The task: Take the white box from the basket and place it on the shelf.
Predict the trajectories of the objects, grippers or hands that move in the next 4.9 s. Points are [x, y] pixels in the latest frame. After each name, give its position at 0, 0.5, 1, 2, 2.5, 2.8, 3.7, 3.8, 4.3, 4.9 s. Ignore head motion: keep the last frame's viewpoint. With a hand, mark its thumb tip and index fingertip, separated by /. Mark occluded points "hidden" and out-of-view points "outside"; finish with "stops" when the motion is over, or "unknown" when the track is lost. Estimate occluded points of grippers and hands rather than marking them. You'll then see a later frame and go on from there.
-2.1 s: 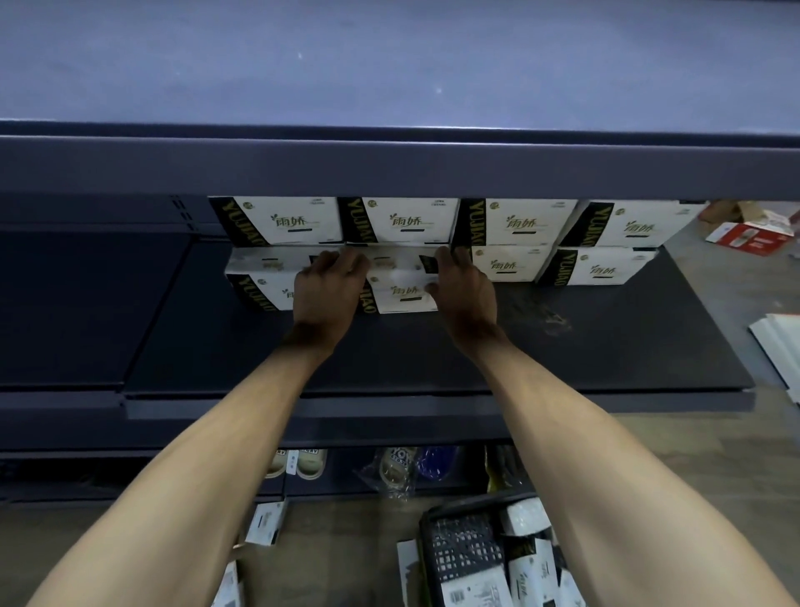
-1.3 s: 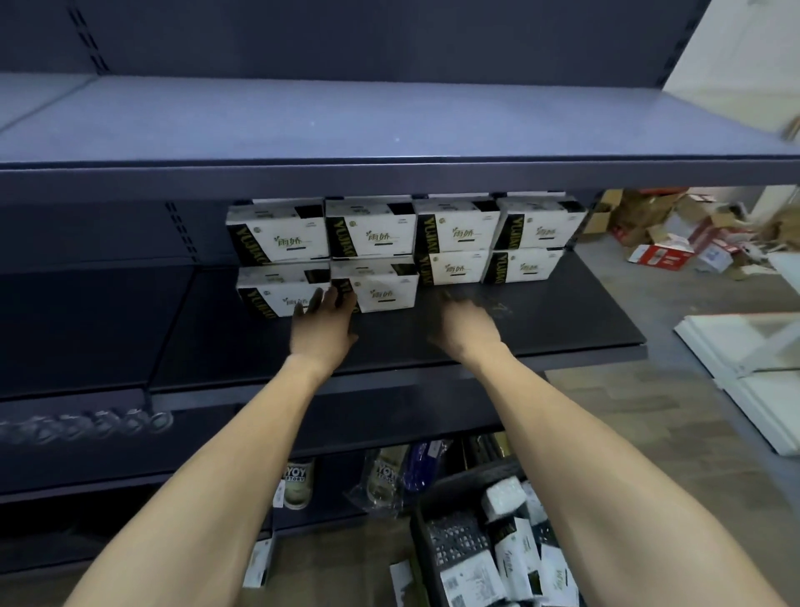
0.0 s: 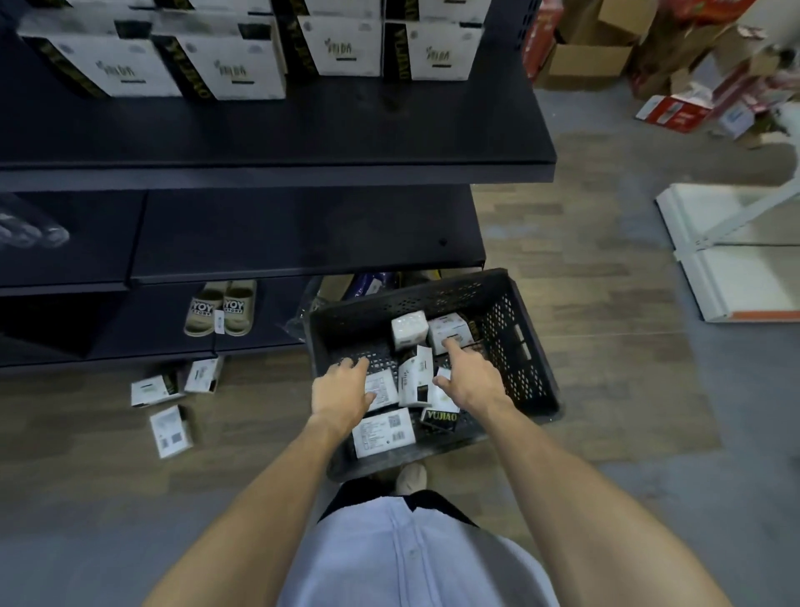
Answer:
white tissue box with black and gold stripe: [409, 329] [409, 329] [407, 324] [382, 323] [410, 320] [396, 262] [341, 89] [340, 78] [333, 47] [328, 44]
left hand: [373, 391]/[361, 365] [388, 380]/[375, 359] [378, 371]/[373, 353] [355, 352]/[359, 302] [377, 352]/[378, 295] [377, 287]/[352, 228] [312, 105]/[310, 64] [309, 98]/[308, 61] [291, 58]/[285, 27] [288, 58]/[287, 28]
right hand: [435, 376]/[446, 341] [428, 363]/[436, 340] [389, 334]/[420, 315] [400, 358]/[406, 290] [434, 324]/[457, 275] [424, 273]/[445, 232] [368, 116]/[392, 76] [364, 108]/[387, 68] [354, 77]/[370, 37] [352, 73]/[369, 32]

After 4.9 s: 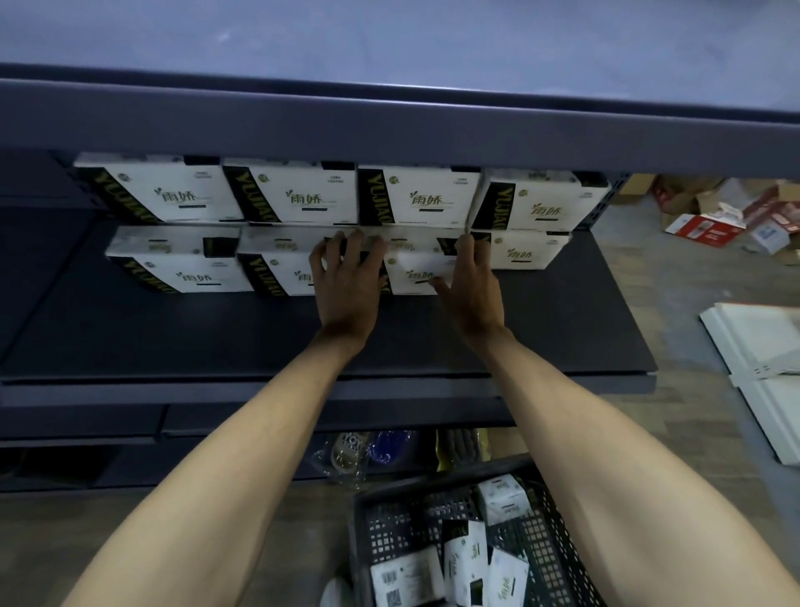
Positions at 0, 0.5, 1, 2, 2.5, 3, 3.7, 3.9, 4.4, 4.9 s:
white tissue box with black and gold stripe: [465, 561] [465, 561] [465, 561] [465, 561] [465, 554] [462, 550] [517, 477] [530, 432] [543, 349] [531, 326]
left hand: [372, 269]/[373, 242] [377, 301]/[381, 242] [464, 468]/[462, 422] outside/[449, 586] outside/[434, 579] [443, 583]/[443, 521] [494, 513]/[507, 468] [507, 476]/[511, 420] [515, 368]/[524, 319] [506, 331]/[510, 297]
right hand: [434, 280]/[455, 244] [458, 314]/[475, 281] [517, 462]/[527, 419] [510, 606]/[508, 566] [463, 589]/[486, 554] [491, 585]/[490, 539] [569, 513]/[564, 468] [588, 470]/[592, 416] [591, 378]/[616, 329] [570, 342]/[583, 306]

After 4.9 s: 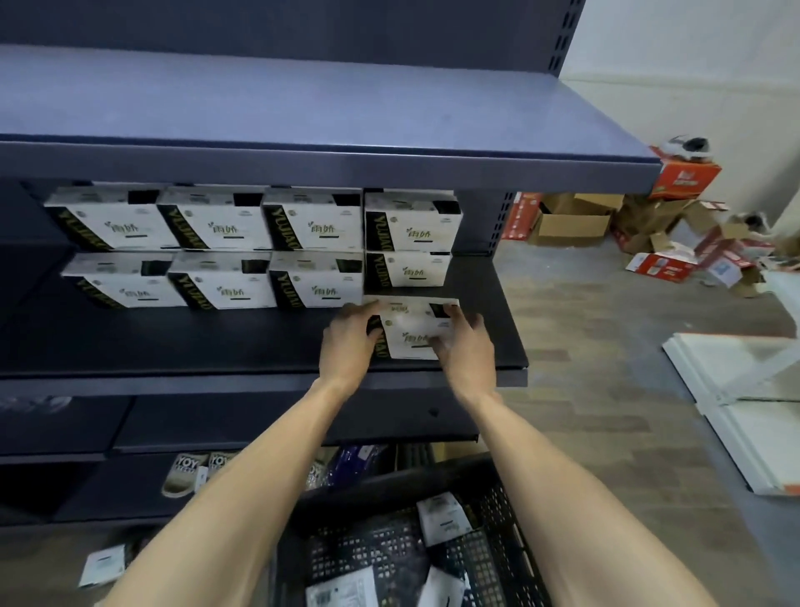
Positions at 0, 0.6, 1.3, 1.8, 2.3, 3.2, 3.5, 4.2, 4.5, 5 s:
white tissue box with black and gold stripe: [411, 328] [406, 284] stops
white tissue box with black and gold stripe: [441, 591] [441, 591] [441, 591] [441, 591] [441, 591] [441, 591] [441, 591] [441, 591] outside outside
left hand: [379, 328]/[383, 301] [371, 299]/[372, 272] [367, 305]/[370, 259] [349, 343]/[350, 306] [341, 475]/[336, 439] outside outside outside/[431, 586] outside/[468, 584] outside/[431, 560]
right hand: [434, 337]/[447, 308] [428, 298]/[437, 273] [429, 297]/[443, 260] [419, 338]/[430, 299] [402, 461]/[422, 420] outside/[451, 583] outside outside/[467, 602] outside outside/[473, 602]

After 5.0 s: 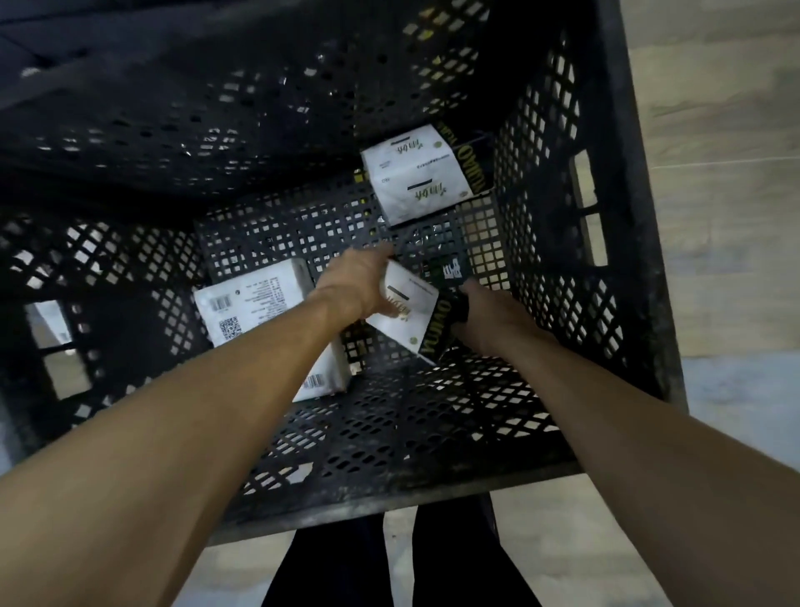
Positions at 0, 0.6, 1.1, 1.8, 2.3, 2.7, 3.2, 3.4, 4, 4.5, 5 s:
white tissue box with black and gold stripe: [412, 310] [413, 294] [415, 293] [422, 301] [411, 280] [300, 211] hidden hidden hidden hidden hidden
left hand: [401, 317]/[394, 245] [382, 296]/[370, 251] [395, 286]/[380, 234] [390, 332]/[381, 274] [371, 311]/[366, 258] [154, 303]/[98, 160] unknown
right hand: [453, 326]/[461, 296] [435, 319]/[454, 284] [441, 317]/[450, 282] [462, 300]/[435, 244] [442, 289]/[439, 236] [278, 231]/[305, 87] unknown

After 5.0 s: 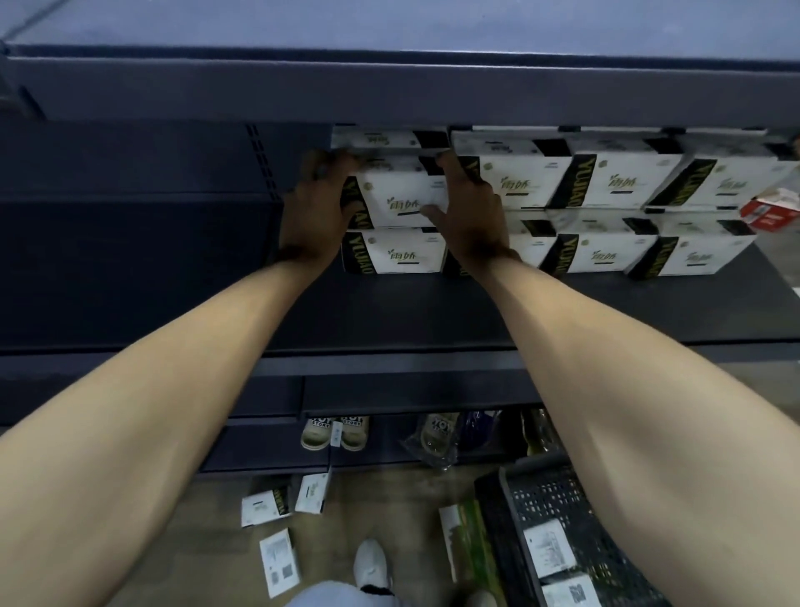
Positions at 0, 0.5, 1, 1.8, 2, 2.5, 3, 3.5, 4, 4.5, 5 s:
white tissue box with black and gold stripe: [395, 193] [403, 193] [369, 180] stops
white tissue box with black and gold stripe: [600, 469] [600, 469] [600, 469] [600, 469] [600, 469] [600, 469] [600, 469] [599, 478] [599, 509] [591, 503] [593, 497]
left hand: [352, 202]/[356, 161] [355, 218]/[361, 159] [486, 313]/[482, 251] [714, 493]/[701, 481] [702, 501]/[690, 492] [670, 524]/[650, 493] [626, 507]/[612, 499] [616, 508]/[599, 474] [616, 517]/[594, 477] [623, 548]/[603, 511] [628, 542]/[603, 503]
right hand: [423, 205]/[438, 160] [431, 220]/[454, 154] [579, 317]/[592, 247] [793, 533]/[792, 490] [781, 538]/[773, 492] [748, 541]/[720, 497] [664, 503]/[642, 464] [650, 503]/[642, 464] [646, 541]/[640, 512] [644, 535]/[639, 504] [640, 536]/[638, 502]

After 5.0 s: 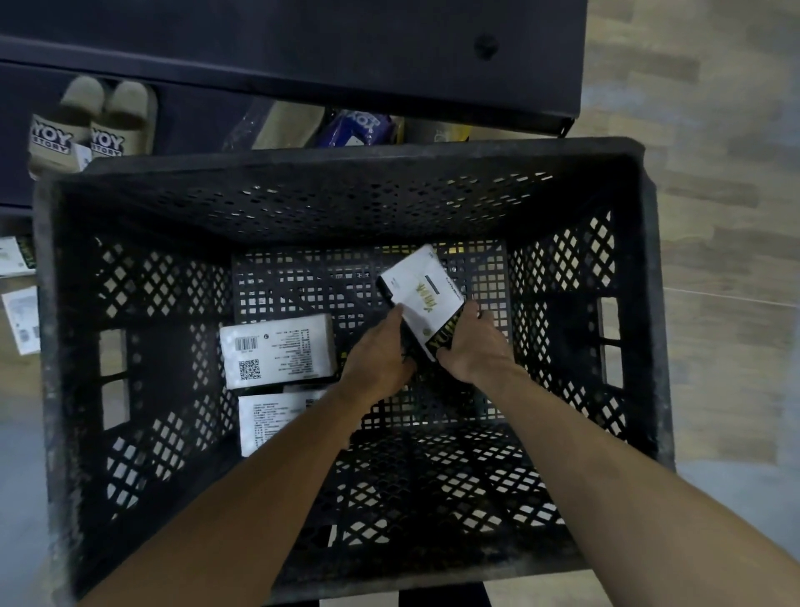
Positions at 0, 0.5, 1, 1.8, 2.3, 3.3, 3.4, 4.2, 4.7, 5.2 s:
white tissue box with black and gold stripe: [425, 298] [427, 304] [422, 322] [415, 337] outside hidden hidden hidden hidden hidden
left hand: [413, 359]/[403, 302] [393, 348]/[376, 293] [415, 353]/[390, 315] [386, 362]/[391, 302] outside unknown
right hand: [442, 354]/[468, 310] [471, 341]/[479, 297] [455, 316]/[444, 254] [449, 343]/[442, 296] outside/[88, 195] unknown

